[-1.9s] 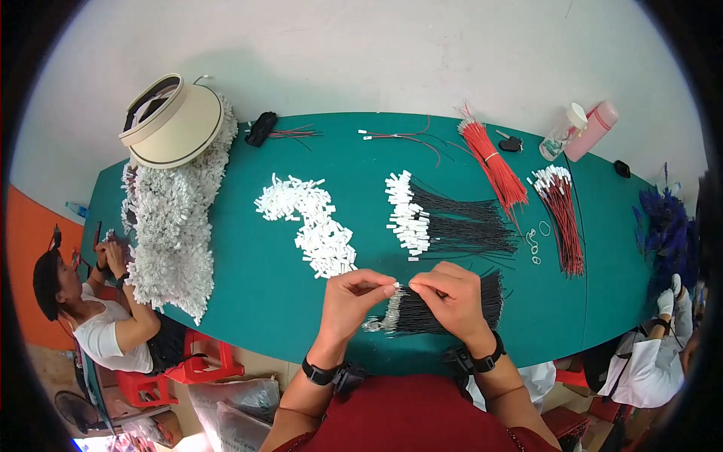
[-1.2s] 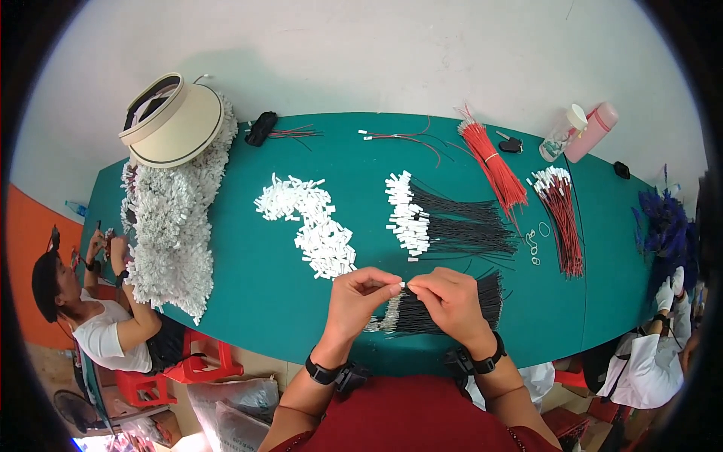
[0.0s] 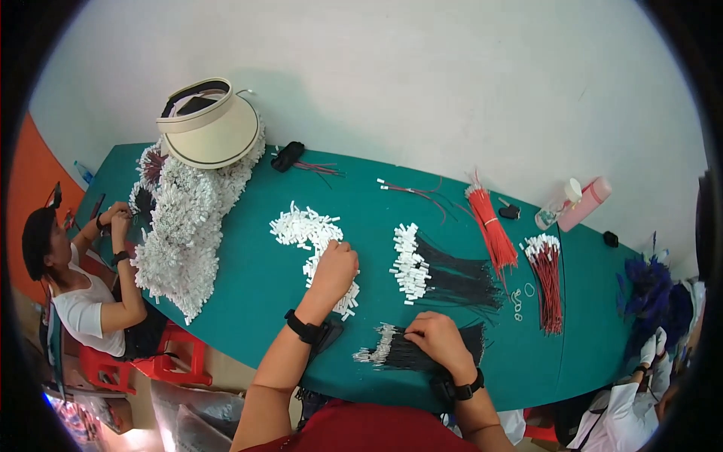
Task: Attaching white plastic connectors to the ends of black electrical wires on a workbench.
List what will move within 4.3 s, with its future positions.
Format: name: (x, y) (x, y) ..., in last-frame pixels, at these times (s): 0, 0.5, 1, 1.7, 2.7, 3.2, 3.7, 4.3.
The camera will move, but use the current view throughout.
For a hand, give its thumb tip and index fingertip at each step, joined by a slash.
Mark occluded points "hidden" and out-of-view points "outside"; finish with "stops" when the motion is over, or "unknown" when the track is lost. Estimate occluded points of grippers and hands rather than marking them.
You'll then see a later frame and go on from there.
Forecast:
white plastic connector: hidden (391, 282) (392, 285) (398, 298) (407, 312) (408, 315) (410, 320) (413, 297)
black wire: hidden hidden hidden (420, 327) (419, 314) (417, 316) (416, 321) (433, 303)
left hand: (352, 271)/(352, 268) (384, 278)/(389, 272) (384, 284)/(388, 280) (394, 297)/(400, 292) (402, 311)/(406, 307) (403, 314)/(407, 311) (406, 320)/(409, 317) (385, 303)/(387, 294)
right hand: (408, 337)/(410, 331) (409, 338)/(411, 333) (410, 341)/(411, 337) (411, 331)/(410, 327) (425, 318)/(428, 314) (422, 320)/(424, 316) (420, 323)/(422, 321) (435, 308)/(438, 302)

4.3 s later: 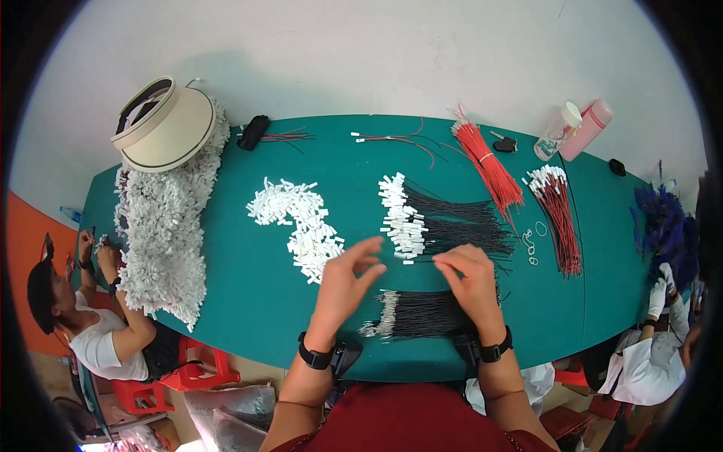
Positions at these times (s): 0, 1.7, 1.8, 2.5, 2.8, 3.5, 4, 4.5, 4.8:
black wire: hidden (412, 278) (411, 279) (412, 279) (411, 280) (411, 283) (410, 282) (409, 284) (427, 263)
left hand: (380, 267)/(380, 257) (393, 279)/(396, 272) stops
right hand: (436, 265)/(438, 257) (420, 282)/(419, 276) (420, 282)/(419, 276) (420, 282)/(420, 278) (419, 284)/(419, 279) (416, 285)/(417, 281) (418, 284)/(417, 279) (416, 284)/(416, 280) (432, 268)/(434, 260)

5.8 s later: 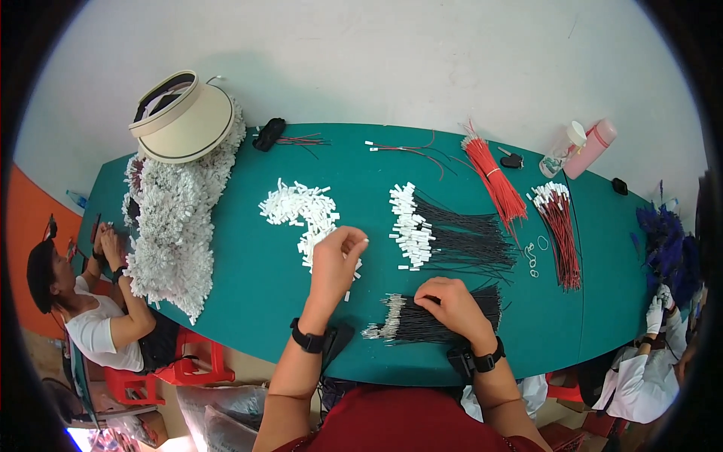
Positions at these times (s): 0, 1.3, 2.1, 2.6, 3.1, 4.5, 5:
white plastic connector: (365, 241) (401, 272) (403, 276) (404, 278) (409, 283) stops
black wire: (429, 298) (423, 282) (421, 280) (421, 282) (419, 284) stops
left hand: (364, 247)/(363, 241) (399, 277)/(403, 269) (399, 279)/(404, 272) (399, 280)/(404, 274) (403, 285)/(408, 280) stops
right hand: (417, 303)/(420, 301) (427, 283)/(429, 278) (427, 284)/(429, 278) (427, 285)/(429, 279) (425, 287)/(426, 283) stops

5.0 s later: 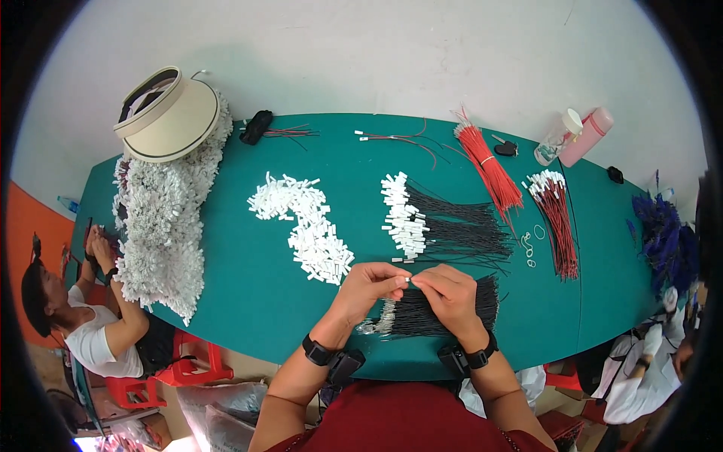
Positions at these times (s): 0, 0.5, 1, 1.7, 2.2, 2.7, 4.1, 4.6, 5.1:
white plastic connector: (407, 279) (407, 277) (396, 259) stops
black wire: (412, 280) (413, 278) (437, 259) hidden hidden hidden hidden hidden hidden
white plastic connector: hidden hidden hidden hidden (384, 263) (392, 268) stops
black wire: hidden hidden hidden hidden (424, 295) (417, 276) stops
left hand: (403, 279)/(407, 275) (405, 277)/(409, 272) (385, 268)/(388, 262) (349, 269)/(352, 259) (381, 268)/(385, 255) (390, 273)/(396, 262) stops
right hand: (418, 281)/(417, 277) (416, 280)/(416, 274) (431, 273)/(432, 265) (413, 297)/(415, 294) (414, 298)/(415, 294) (421, 280)/(420, 275) stops

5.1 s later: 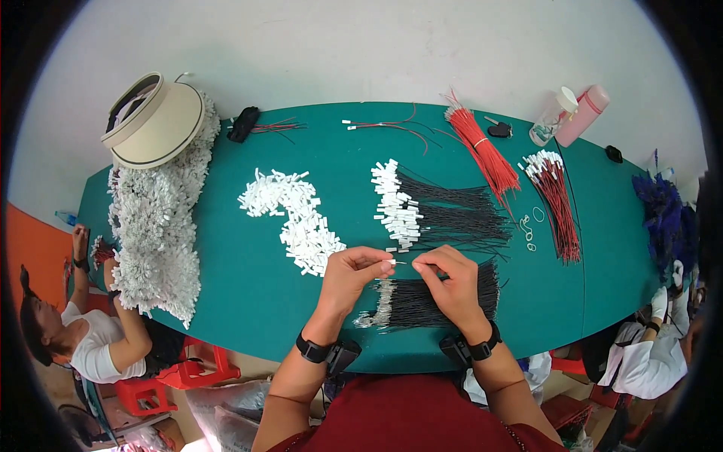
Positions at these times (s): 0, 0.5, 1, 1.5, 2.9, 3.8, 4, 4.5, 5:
left hand: (388, 264)/(388, 256) (393, 268)/(395, 263) (396, 270)/(398, 265) (340, 251)/(338, 240) (384, 260)/(391, 252) (382, 258)/(384, 251) (383, 259)/(386, 249) (381, 253)/(384, 249) (383, 259)/(383, 249)
right hand: (418, 266)/(418, 261) (414, 269)/(414, 264) (412, 269)/(411, 264) (431, 255)/(432, 246) (417, 269)/(416, 263) stops

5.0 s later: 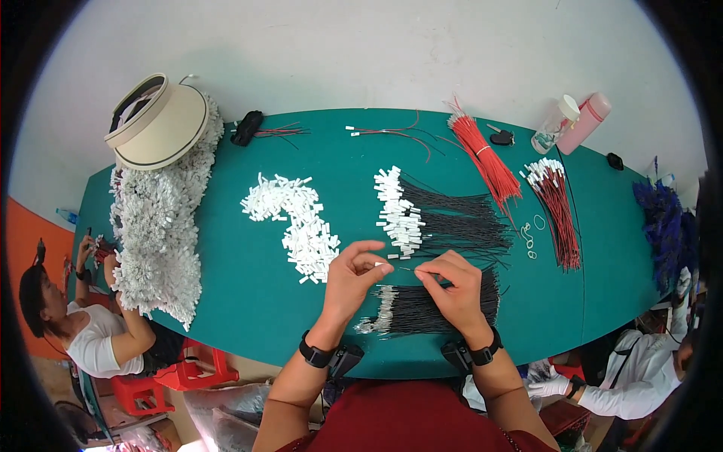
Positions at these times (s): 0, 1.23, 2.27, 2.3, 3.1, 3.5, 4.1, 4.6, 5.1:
white plastic connector: (378, 264) (389, 264) (391, 268) (391, 268) (394, 271) (398, 273) (402, 275) (397, 272) (405, 258)
left hand: (386, 265)/(386, 255) (385, 269)/(387, 261) (384, 268)/(390, 262) (385, 268)/(391, 262) (389, 273)/(390, 265) (392, 276)/(394, 270) (395, 279)/(398, 271) (390, 275)/(388, 268) (334, 246)/(332, 236)
right hand: (419, 274)/(421, 270) (417, 273)/(414, 268) (416, 277)/(417, 272) (416, 277)/(417, 273) (415, 278)/(417, 273) (413, 278)/(415, 274) (414, 279)/(415, 275) (423, 273)/(423, 268) (412, 293)/(414, 285)

